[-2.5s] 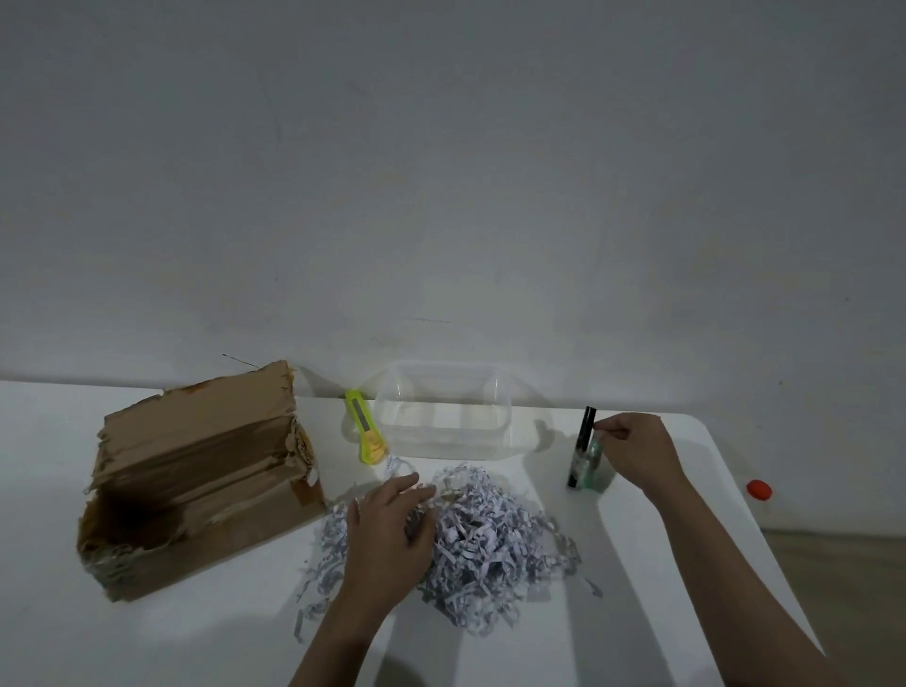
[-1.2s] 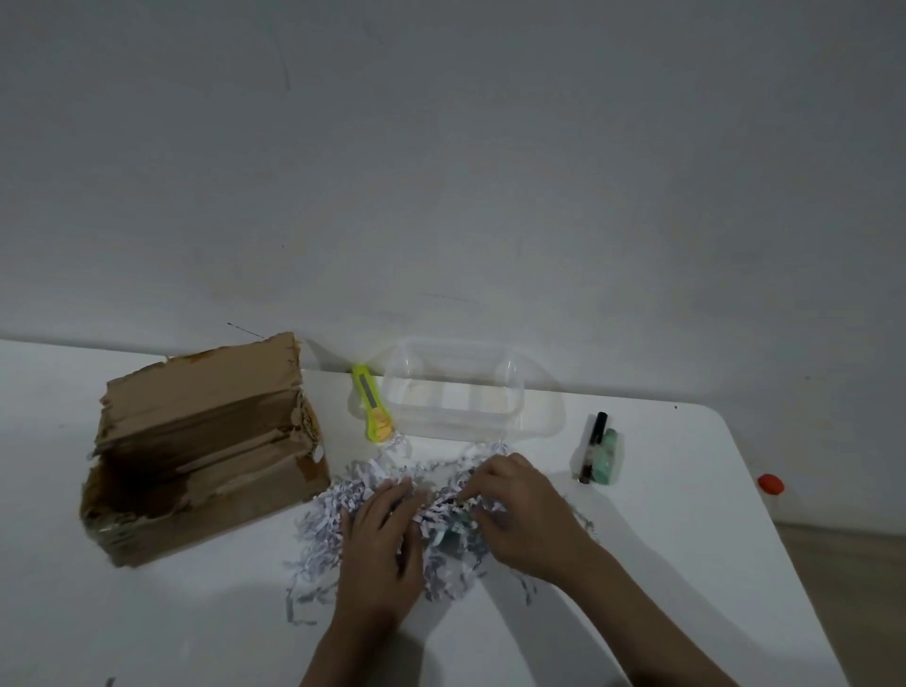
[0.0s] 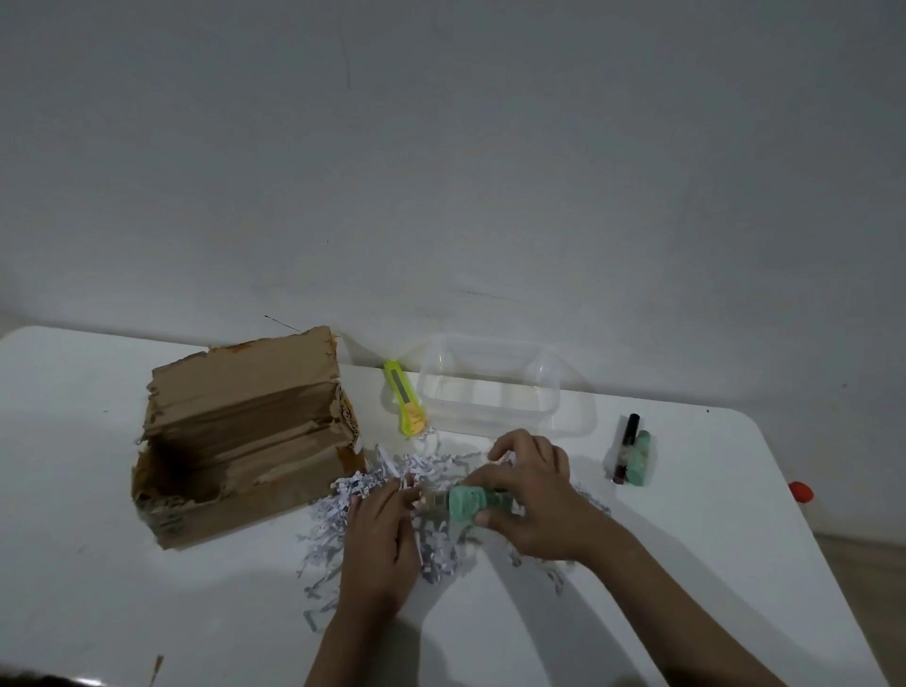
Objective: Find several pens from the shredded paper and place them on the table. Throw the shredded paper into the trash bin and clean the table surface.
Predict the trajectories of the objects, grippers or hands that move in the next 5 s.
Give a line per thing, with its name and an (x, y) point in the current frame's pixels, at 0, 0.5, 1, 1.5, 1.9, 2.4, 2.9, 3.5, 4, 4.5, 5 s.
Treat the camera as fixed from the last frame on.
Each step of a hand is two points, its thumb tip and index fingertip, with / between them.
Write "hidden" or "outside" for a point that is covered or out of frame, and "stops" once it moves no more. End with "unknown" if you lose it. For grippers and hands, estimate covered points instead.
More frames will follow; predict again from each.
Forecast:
shredded paper: (429, 521) (482, 518) (482, 518) (460, 529) (472, 535) (479, 548) (461, 537) (477, 531) outside outside outside
gold pen and mint highlighter pair: (467, 503) (606, 432) (661, 451) (683, 472) stops
left hand: (401, 512)/(421, 490) (441, 520)/(439, 476) (389, 530)/(356, 503) (437, 503)/(414, 478) (462, 453)/(434, 428) (461, 478)/(445, 474) (444, 534)/(417, 471) (460, 510)/(473, 481) outside/(574, 657) outside outside
right hand: (466, 517)/(456, 483) (608, 423)/(606, 441) (635, 455)/(667, 438) (488, 528)/(495, 466) (530, 485)/(525, 461) (536, 506)/(530, 473) (482, 640)/(508, 477) (458, 590)/(473, 486) outside/(582, 673) outside outside

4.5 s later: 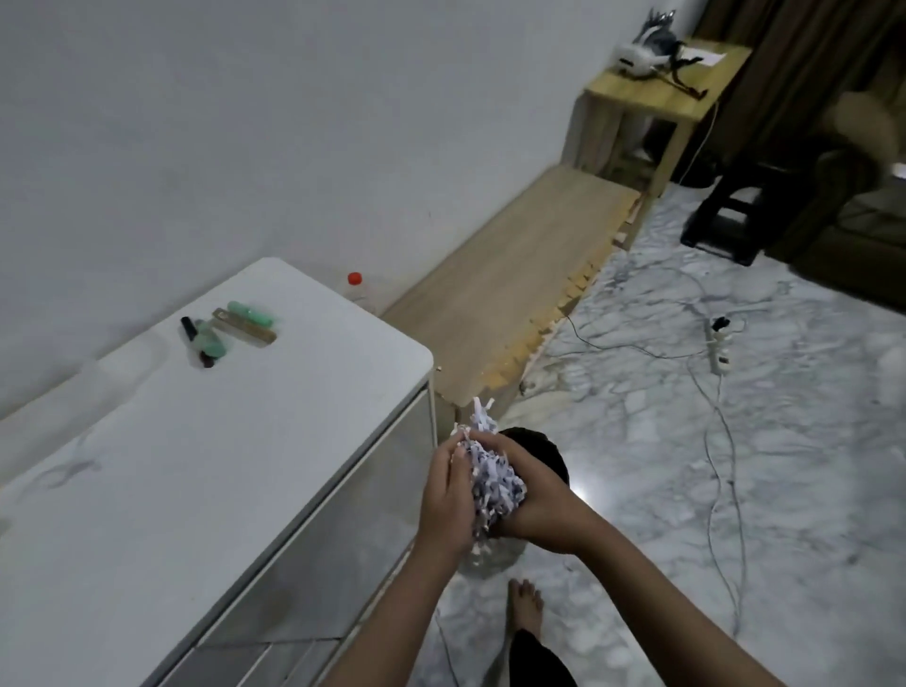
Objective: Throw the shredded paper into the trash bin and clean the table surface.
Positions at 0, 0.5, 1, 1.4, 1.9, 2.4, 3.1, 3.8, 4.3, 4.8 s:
shredded paper: (493, 476) (538, 469) (530, 474) (507, 490) stops
leftover paper strips: (62, 475) (62, 475) (62, 475) (62, 475) (62, 475) (62, 475) (62, 475) outside outside outside
left hand: (462, 447)/(473, 432) (556, 406)/(554, 414) (533, 402)/(537, 421) (518, 410)/(513, 430) (128, 635)/(125, 624) outside outside outside outside outside
right hand: (475, 527)/(468, 434) (574, 420)/(575, 395) (560, 417)/(569, 430) (546, 417)/(547, 416) (245, 528)/(241, 496) outside/(73, 572) outside outside outside outside

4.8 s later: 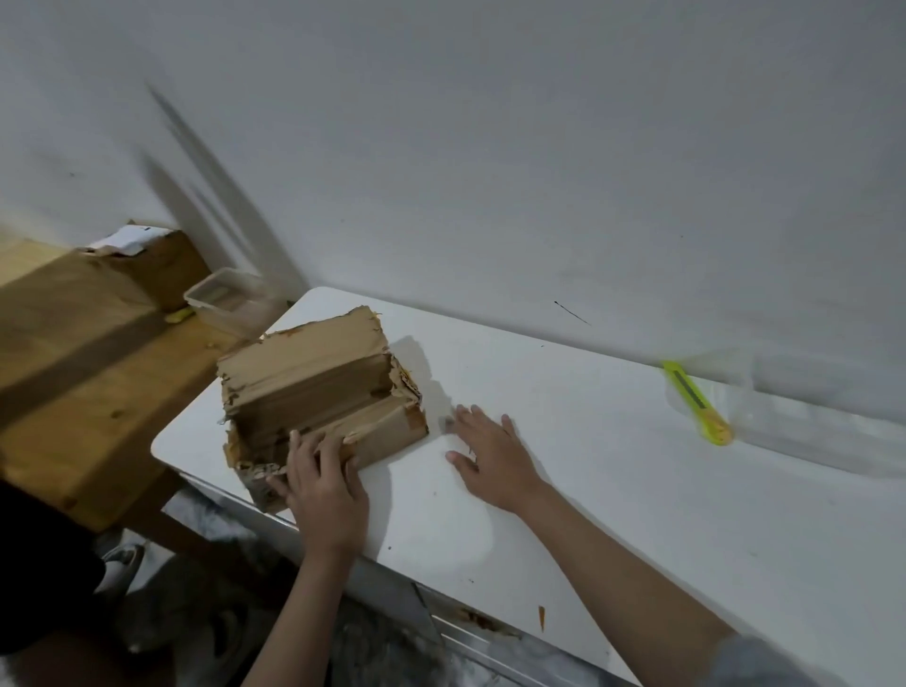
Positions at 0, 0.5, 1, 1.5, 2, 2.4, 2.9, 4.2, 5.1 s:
cardboard box: (320, 404) (402, 396) (588, 422) (678, 463) (734, 493) hidden hidden (608, 437) outside
leftover paper strips: (609, 534) (672, 583) (744, 639) (873, 684) hidden hidden hidden hidden hidden
left hand: (349, 469)/(340, 446) (410, 458)/(407, 445) (569, 487)/(576, 471) (734, 597)/(727, 543) outside outside outside (552, 362)/(513, 366) outside
right hand: (451, 449)/(450, 413) (563, 511)/(533, 492) (717, 609)/(707, 583) (870, 657)/outside outside outside outside (709, 392)/(723, 409) outside

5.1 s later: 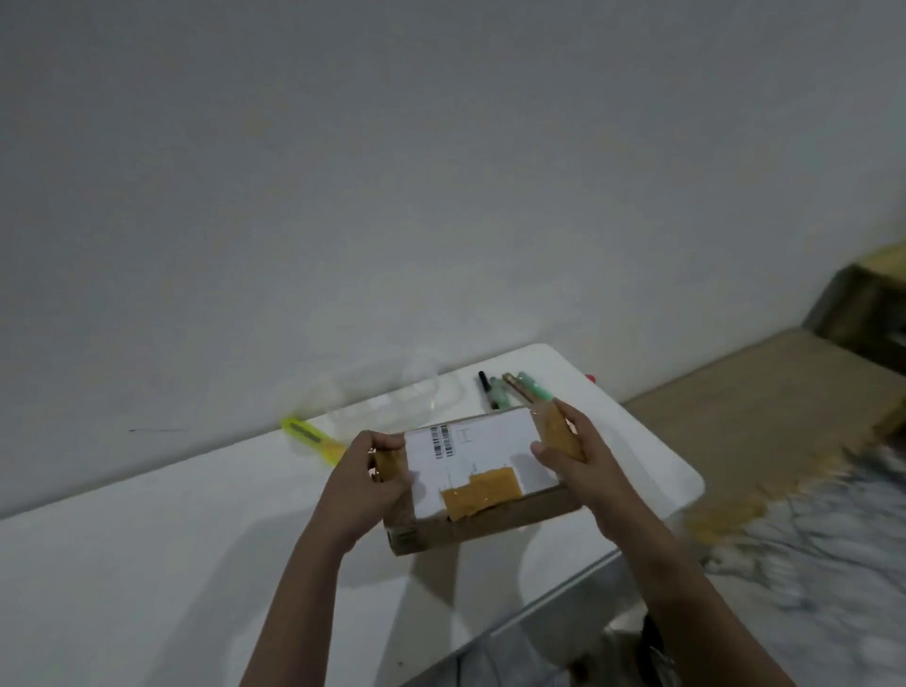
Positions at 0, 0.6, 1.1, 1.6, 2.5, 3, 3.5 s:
cardboard box: (478, 475) outside (840, 611) hidden hidden hidden hidden
black pen: (487, 390) (487, 390) (487, 390) (487, 390) (486, 394) (433, 351) hidden
pale green highlighter: (500, 392) (500, 392) (500, 392) (500, 392) (471, 370) (451, 355) hidden
gold pen and mint highlighter pair: (527, 388) (527, 388) (527, 388) (527, 388) (500, 383) (439, 336) (378, 406)
left hand: (415, 476)/(402, 451) (868, 587)/(851, 563) (803, 587)/(783, 564) (595, 449)/(591, 430) (365, 414)/(325, 404) (374, 400)/(331, 400) (374, 408)/(332, 399)
right hand: (532, 442)/(550, 400) outside (836, 583)/(868, 580) (669, 417)/(656, 407) (488, 415)/(488, 390) (434, 355)/(423, 337) (390, 393)/(372, 392)

